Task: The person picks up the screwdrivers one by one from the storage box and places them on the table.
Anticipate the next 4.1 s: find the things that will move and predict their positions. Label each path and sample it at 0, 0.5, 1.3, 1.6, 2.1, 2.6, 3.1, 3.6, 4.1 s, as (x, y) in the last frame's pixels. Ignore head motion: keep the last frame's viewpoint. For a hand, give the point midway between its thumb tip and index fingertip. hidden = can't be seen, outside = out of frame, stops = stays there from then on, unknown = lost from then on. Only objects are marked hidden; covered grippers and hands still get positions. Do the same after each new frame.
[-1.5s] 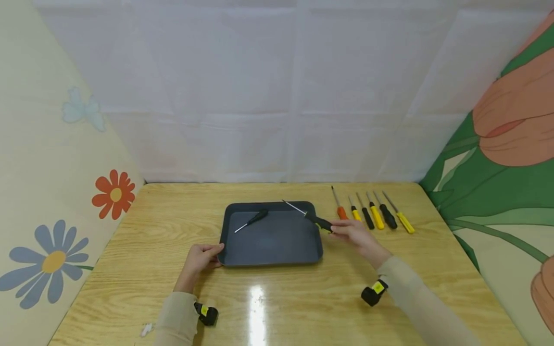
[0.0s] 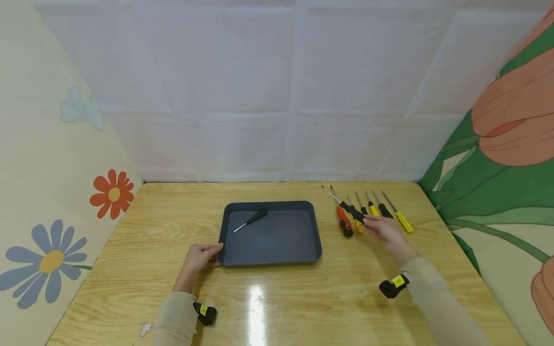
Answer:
black screwdriver with yellow accents: (346, 207) (358, 209) (374, 208) (380, 208) (392, 207) (402, 207) (412, 209) (416, 210) (411, 212)
right hand: (368, 218) (376, 220) (393, 218) (403, 221) (414, 223) (422, 224) (430, 226) stops

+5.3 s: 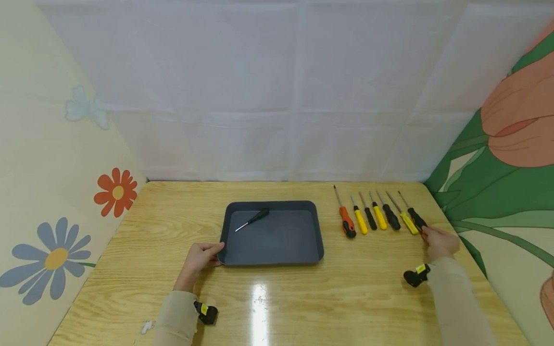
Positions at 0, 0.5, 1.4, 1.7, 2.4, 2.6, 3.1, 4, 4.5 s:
black screwdriver with yellow accents: (412, 212) (409, 211) (396, 204) stops
right hand: (431, 229) (430, 228) (433, 211) (429, 204) (399, 199) (393, 199) (376, 198) (357, 198) (348, 198)

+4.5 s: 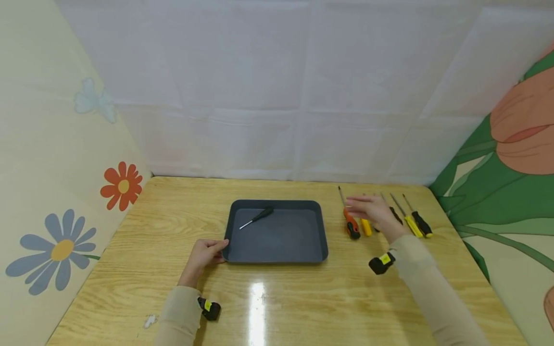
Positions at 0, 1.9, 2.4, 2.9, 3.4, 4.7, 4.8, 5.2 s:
right hand: (354, 200) (308, 205) (301, 204) (291, 203) (283, 204) (270, 212) stops

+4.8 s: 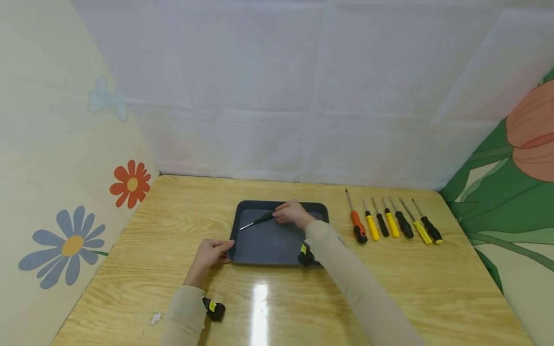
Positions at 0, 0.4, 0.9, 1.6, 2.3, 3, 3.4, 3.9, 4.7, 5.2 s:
small all-black screwdriver: (258, 221) (256, 225) (255, 226) (254, 227) (255, 228) (256, 230) (257, 230) (262, 227) (269, 226) (279, 226)
right hand: (276, 214) (273, 216) (270, 219) (272, 222) (272, 224) (267, 224) (269, 225) (276, 222) (286, 221) (297, 222)

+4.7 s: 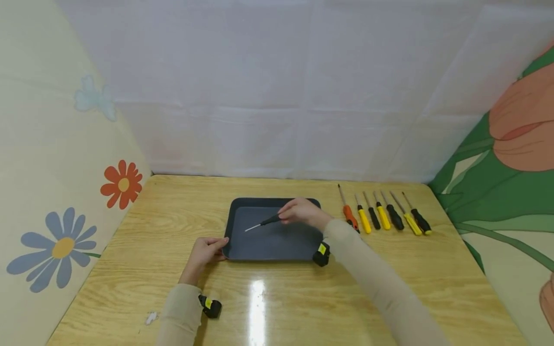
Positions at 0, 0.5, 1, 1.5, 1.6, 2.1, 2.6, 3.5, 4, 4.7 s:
small all-black screwdriver: (264, 222) (273, 222) (283, 222) (294, 220) (297, 219) (310, 217) (324, 214) (351, 213) (363, 211) (378, 211)
right hand: (280, 217) (291, 218) (301, 217) (314, 217) (316, 216) (329, 216) (342, 214) (374, 215) (386, 216) (401, 219)

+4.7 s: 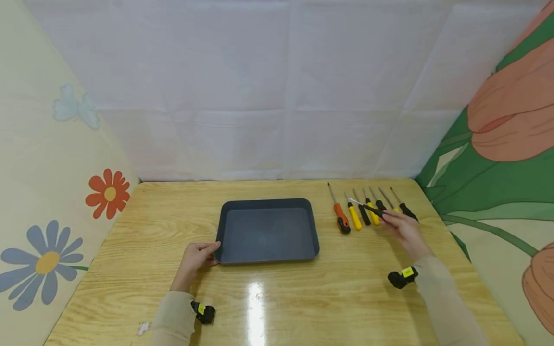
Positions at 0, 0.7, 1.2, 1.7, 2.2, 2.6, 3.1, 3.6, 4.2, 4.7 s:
small all-black screwdriver: (367, 208) (384, 208) (395, 209) (410, 210) (416, 208) (415, 209) (414, 211) (413, 211) (412, 212) hidden
right hand: (389, 214) (408, 215) (419, 218) (429, 217) (432, 219) unknown

